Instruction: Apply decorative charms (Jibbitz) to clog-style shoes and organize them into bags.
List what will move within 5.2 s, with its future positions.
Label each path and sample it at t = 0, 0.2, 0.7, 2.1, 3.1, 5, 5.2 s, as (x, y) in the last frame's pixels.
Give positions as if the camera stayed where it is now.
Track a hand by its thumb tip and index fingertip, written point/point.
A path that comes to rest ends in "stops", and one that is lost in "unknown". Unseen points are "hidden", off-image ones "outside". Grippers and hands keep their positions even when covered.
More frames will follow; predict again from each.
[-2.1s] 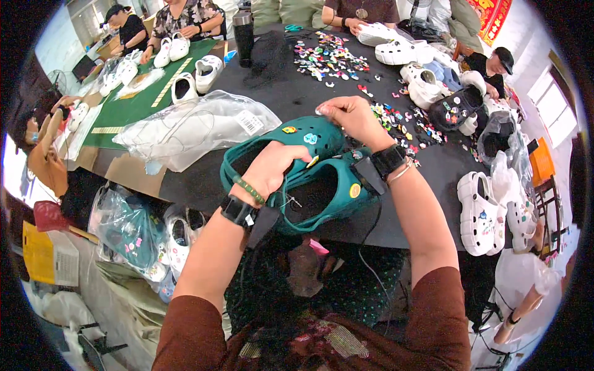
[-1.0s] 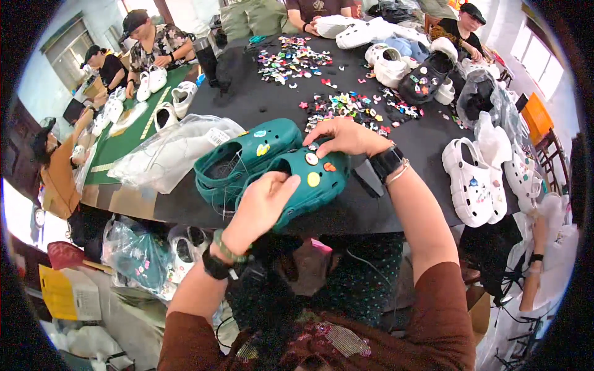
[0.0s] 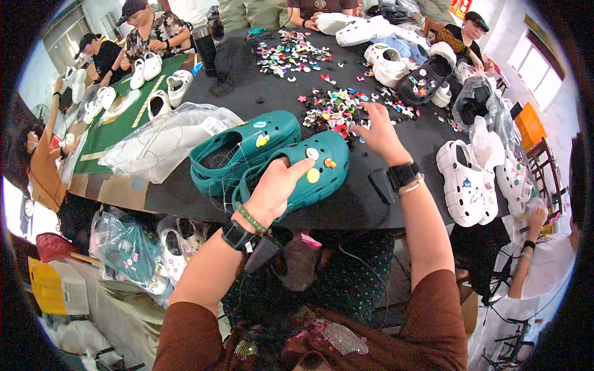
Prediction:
right hand: (354, 122)/(359, 108) (336, 169)/(337, 140) (326, 166)/(329, 157) (325, 147)/(325, 148) (326, 146)/(328, 147) (329, 162)/(331, 154) (329, 162)/(333, 157)

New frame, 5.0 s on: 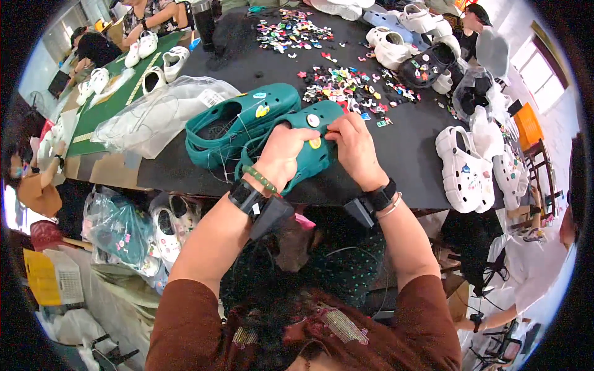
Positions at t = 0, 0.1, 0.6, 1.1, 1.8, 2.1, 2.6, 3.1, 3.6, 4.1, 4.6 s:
teal clog with blue and yellow charms: (241, 121) (241, 121) (241, 121) (241, 121) (247, 121) (229, 120) (152, 51) (134, 69) (138, 110) stops
teal clog with round charms: (297, 144) (297, 144) (299, 144) (303, 146) (299, 154) (286, 147) (173, 53) (162, 55) (164, 60) stops
clear plastic bag with barcode: (163, 114) (163, 114) (163, 114) (163, 114) (163, 114) (163, 114) (163, 114) (163, 114) (163, 114) (163, 131) (55, 116)
left hand: (318, 132)/(319, 122) (321, 133)/(321, 124) (319, 134)/(321, 122) (319, 132)/(307, 142) (274, 152)/(254, 144) (253, 143)/(244, 134) (154, 59)/(144, 64) (146, 62)/(138, 67) (166, 88)/(152, 78) (147, 162)/(155, 134) (38, 132)/(41, 133)
right hand: (331, 137)/(333, 129) (330, 138)/(335, 132) (332, 141)/(334, 128) (364, 118)/(372, 101) (348, 143)/(357, 125) (353, 144)/(357, 127) (356, 153)/(350, 144) (350, 149)/(340, 151) (344, 152)/(337, 157) (336, 157)/(335, 153) (331, 156)/(330, 152)

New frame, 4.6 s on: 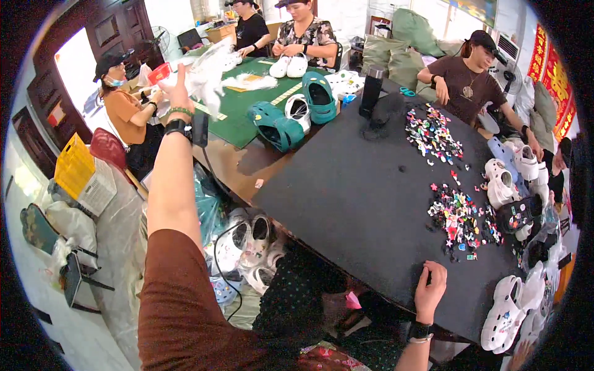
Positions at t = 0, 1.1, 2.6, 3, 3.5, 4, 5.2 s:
clear plastic bag with barcode: (206, 72) (232, 113) (232, 113) (232, 113) (232, 113) hidden hidden
white clog with blue charm: (501, 314) (503, 316) (444, 259) (351, 251) (350, 247) (354, 249) (376, 243)
white clog with tissue stuffing: (526, 304) (530, 313) (479, 217) (377, 204) (378, 201) (374, 201) (368, 197)
left hand: (180, 70)/(181, 73) (359, 233)/(365, 218) (396, 221)/(410, 192) (359, 203)/(366, 194) (360, 202)/(368, 190) (355, 203)/(376, 186) (387, 231)/(393, 229)
right hand: (427, 270)/(428, 266) (515, 304)/(527, 299) (462, 280)/(467, 251) (367, 236)/(368, 232) (372, 241)/(368, 229) (365, 270)/(403, 231) (383, 266)/(422, 233)

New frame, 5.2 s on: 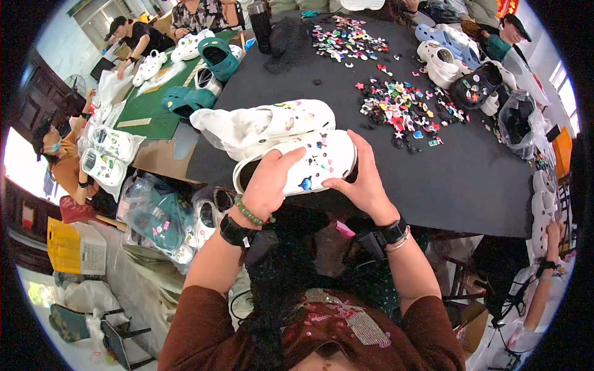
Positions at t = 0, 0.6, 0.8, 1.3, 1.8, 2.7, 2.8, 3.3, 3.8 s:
white clog with tissue stuffing: (277, 125) (277, 125) (277, 125) (277, 125) (277, 125) (279, 121) (280, 120) (293, 86) (294, 100)
left hand: (303, 149)/(313, 145) (306, 149)/(315, 147) (304, 156)/(310, 145) (304, 159)/(313, 142) (305, 160)/(314, 148) (279, 113)/(263, 111) (290, 112)/(269, 116) (285, 104)/(277, 106) (305, 134)/(298, 133)
right hand: (326, 186)/(350, 135) (325, 184)/(349, 133) (324, 185)/(346, 132) (323, 158)/(319, 132) (317, 128)/(320, 131) (320, 193)/(316, 138) (323, 191)/(321, 136) (321, 186)/(331, 133) (338, 163)/(351, 129)

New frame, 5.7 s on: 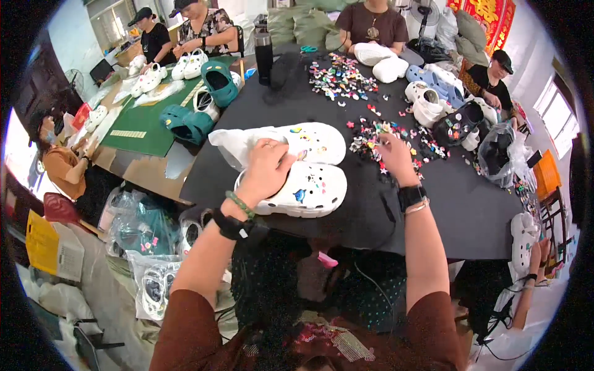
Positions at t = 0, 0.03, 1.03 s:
white clog with blue charm: (295, 190) (299, 189) (230, 94)
white clog with tissue stuffing: (291, 146) (294, 145) (214, 72)
left hand: (291, 157)/(284, 148) (288, 160)/(285, 148) (208, 79)/(204, 82)
right hand: (378, 146)/(380, 138) (379, 150)/(381, 140) (371, 208)/(372, 199)

